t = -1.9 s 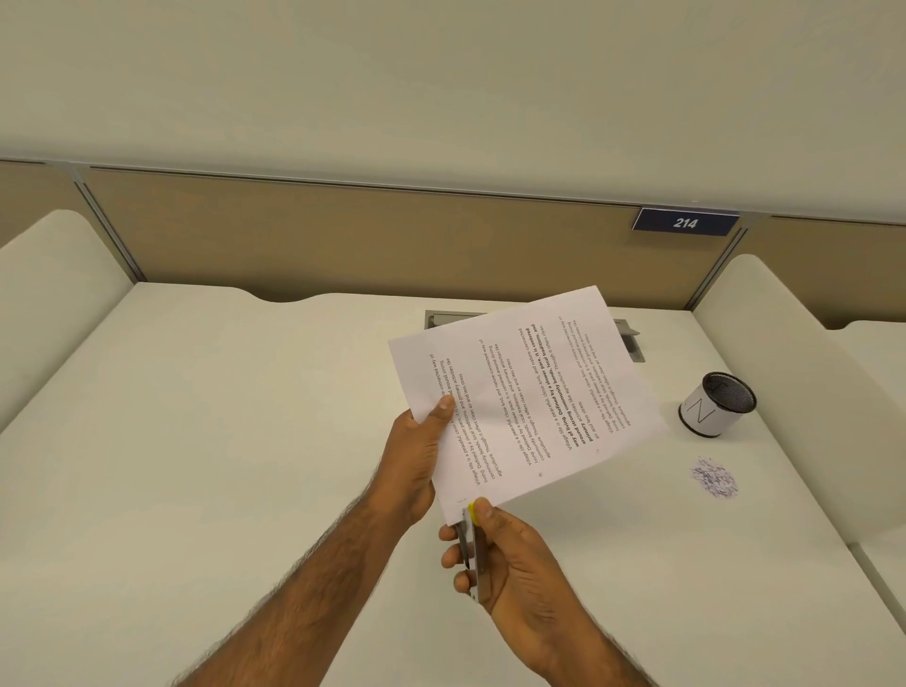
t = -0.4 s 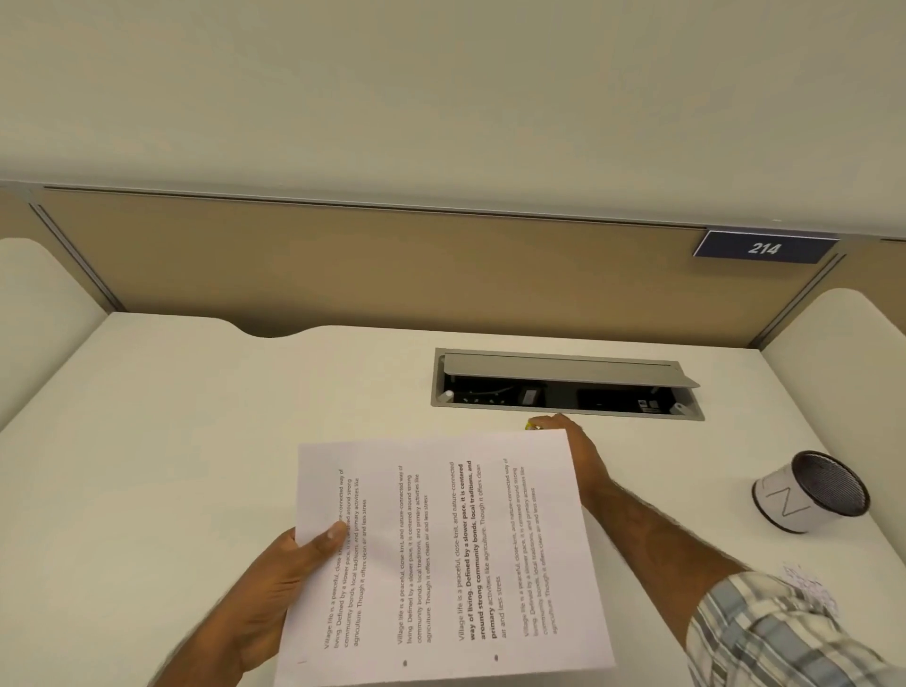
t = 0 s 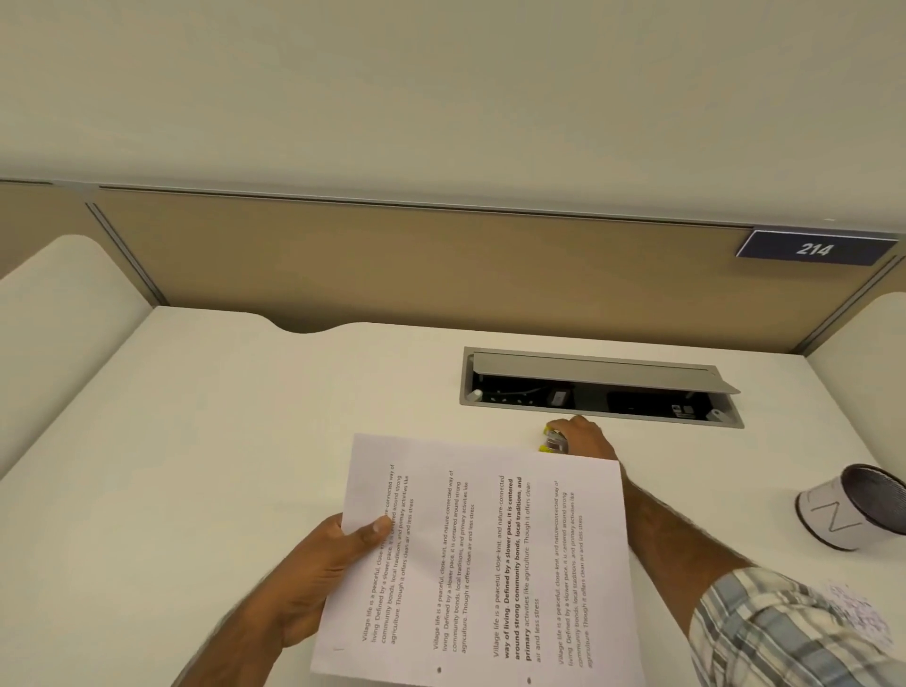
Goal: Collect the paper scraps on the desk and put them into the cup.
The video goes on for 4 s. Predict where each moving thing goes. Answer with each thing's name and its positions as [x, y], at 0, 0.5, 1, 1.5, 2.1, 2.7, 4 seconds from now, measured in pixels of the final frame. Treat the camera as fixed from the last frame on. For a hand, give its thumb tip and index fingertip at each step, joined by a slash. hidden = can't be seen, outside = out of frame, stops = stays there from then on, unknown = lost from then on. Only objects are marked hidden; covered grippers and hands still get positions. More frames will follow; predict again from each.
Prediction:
printed paper sheets: [481, 567] [514, 626] [609, 678] outside outside outside [581, 685]
small grey and yellow stapler: [553, 441] [564, 466] hidden hidden hidden hidden hidden
left hand: [392, 525]/[410, 522] [448, 538]/[456, 545] [474, 492]/[469, 500] [461, 494]/[461, 506] [450, 502]/[439, 508] [458, 505]/[455, 523] [472, 500]/[480, 491]
right hand: [551, 457]/[550, 428] [588, 519]/[569, 494] outside/[667, 634] outside/[684, 668] outside/[671, 675] outside/[685, 668] [681, 635]/[658, 668]

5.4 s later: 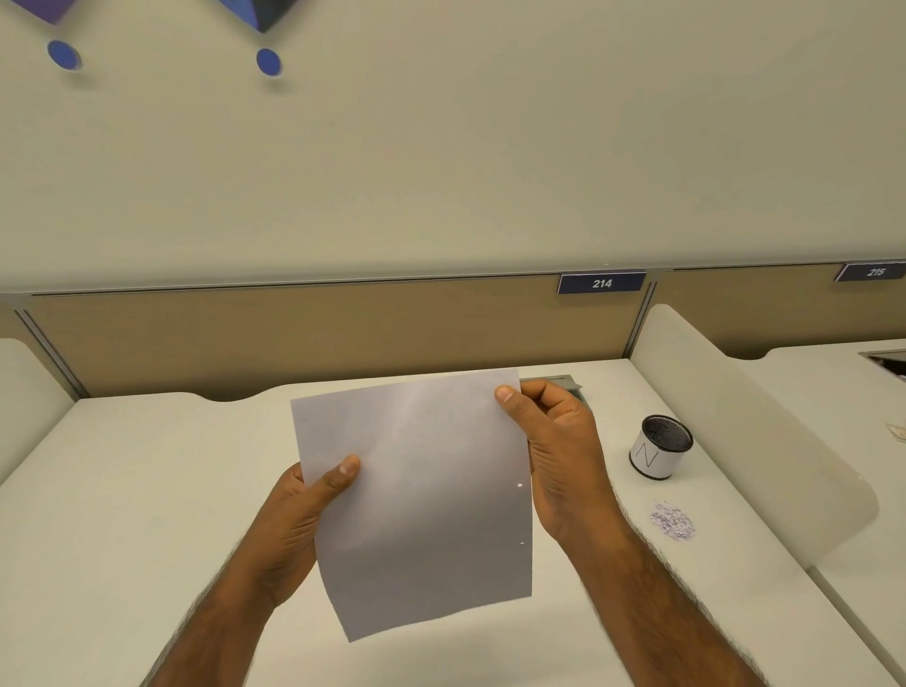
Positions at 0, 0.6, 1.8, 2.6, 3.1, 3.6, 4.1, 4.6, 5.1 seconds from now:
printed paper sheets: [422, 496] [420, 509] [447, 513] [440, 563] [420, 552] [333, 511] [317, 460] [323, 445] [321, 445]
left hand: [352, 463]/[372, 447] [356, 451]/[374, 441] [401, 518]/[412, 488] [400, 547]/[407, 523] [363, 550]/[371, 535] [237, 520]/[257, 518] [250, 457]/[264, 459] [265, 438]/[274, 446] [269, 444]/[262, 431]
right hand: [504, 392]/[498, 397] [494, 416]/[512, 384] [495, 527]/[483, 508] [487, 550]/[481, 522] [449, 574]/[444, 553] [369, 533]/[358, 534] [357, 467]/[349, 468] [358, 442]/[353, 438] [348, 441]/[358, 444]

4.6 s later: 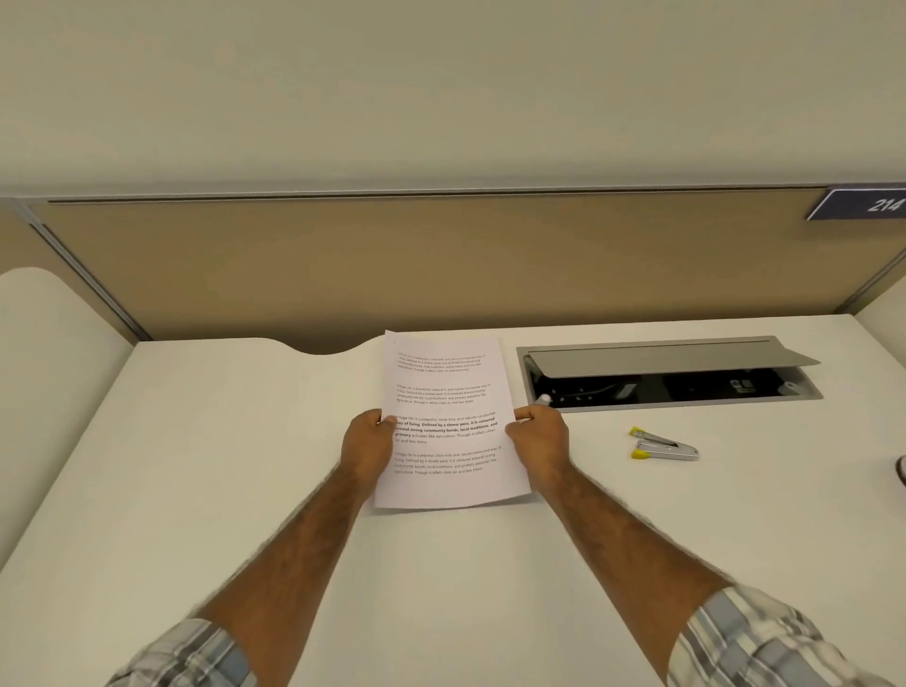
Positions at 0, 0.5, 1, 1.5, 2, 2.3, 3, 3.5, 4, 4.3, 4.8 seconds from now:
left hand: [388, 418]/[398, 427] [399, 431]/[383, 407] [439, 462]/[404, 414] [575, 520]/[517, 441] [826, 556]/[724, 450] outside/[894, 486] outside/[882, 528] outside/[881, 524] outside/[885, 523] outside/[884, 524] outside/[882, 524]
right hand: [517, 432]/[507, 425] [503, 431]/[511, 432] [519, 478]/[547, 434] [673, 554]/[710, 477] outside outside outside outside outside outside outside

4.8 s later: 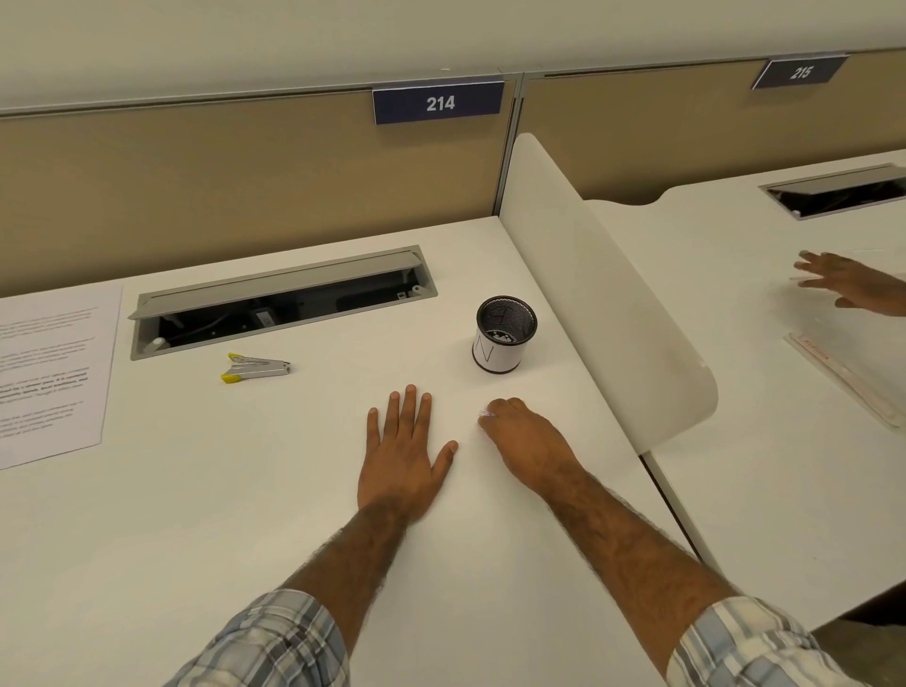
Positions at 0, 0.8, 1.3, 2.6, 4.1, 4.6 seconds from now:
small paper scraps: [488, 416] [513, 406] [521, 324] [503, 321] [487, 420] [480, 415]
right hand: [499, 430]/[490, 421] [517, 404]/[512, 401] [520, 326]/[521, 322] [520, 305]/[507, 308] [468, 454]/[505, 406] [471, 448]/[489, 396]

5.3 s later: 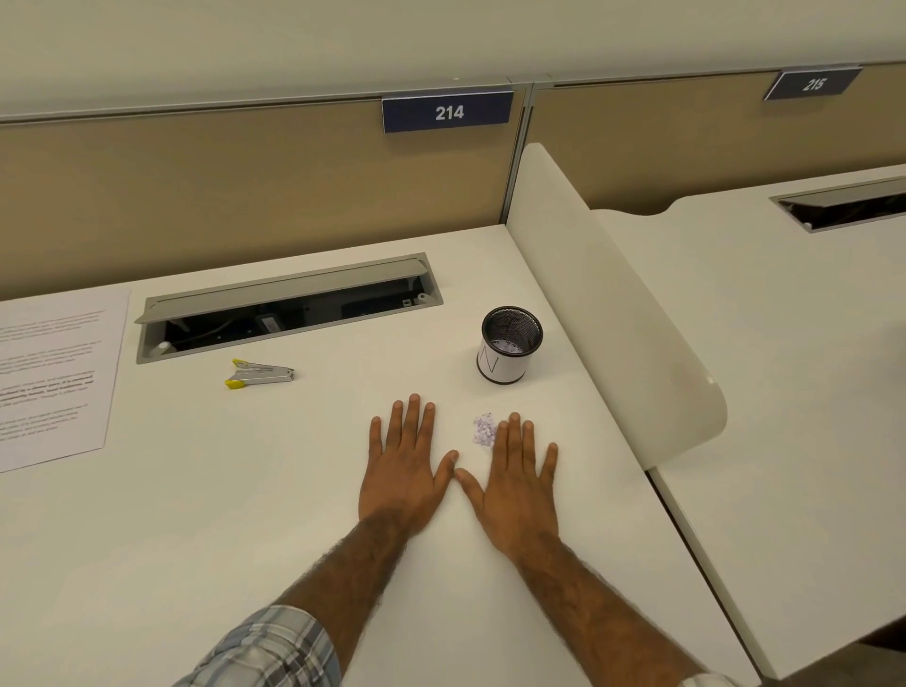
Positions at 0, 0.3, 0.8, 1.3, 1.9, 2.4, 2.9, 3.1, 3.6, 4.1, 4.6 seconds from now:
small paper scraps: [484, 429] [481, 431] [483, 435] [477, 430] [480, 439] [523, 383] [520, 321] [508, 334] [506, 333] [483, 438] [483, 438]
right hand: [463, 467]/[509, 428] [501, 440]/[491, 405] [513, 444]/[488, 414] [487, 441]/[476, 430] [496, 445]/[490, 445] [524, 382]/[523, 371] [531, 309]/[518, 312] stops

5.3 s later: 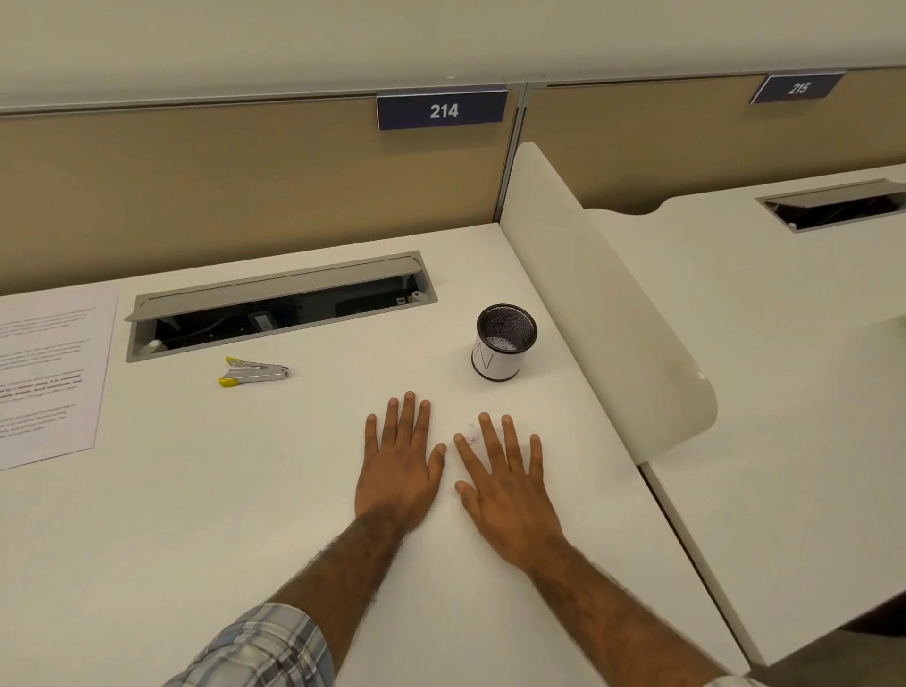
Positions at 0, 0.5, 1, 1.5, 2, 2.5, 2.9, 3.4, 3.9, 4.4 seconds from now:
small paper scraps: [474, 435] [499, 434] [501, 435] [498, 433] [503, 425] [503, 430] [502, 433] [505, 428] [509, 423] [520, 317]
right hand: [462, 479]/[467, 430] [468, 455]/[491, 415] [477, 460]/[518, 420] [484, 507]/[486, 451] [515, 442]/[510, 404] [514, 432]/[494, 426] [509, 440]/[499, 434] [514, 449]/[502, 448] [512, 423]/[510, 419] [522, 322]/[522, 317]

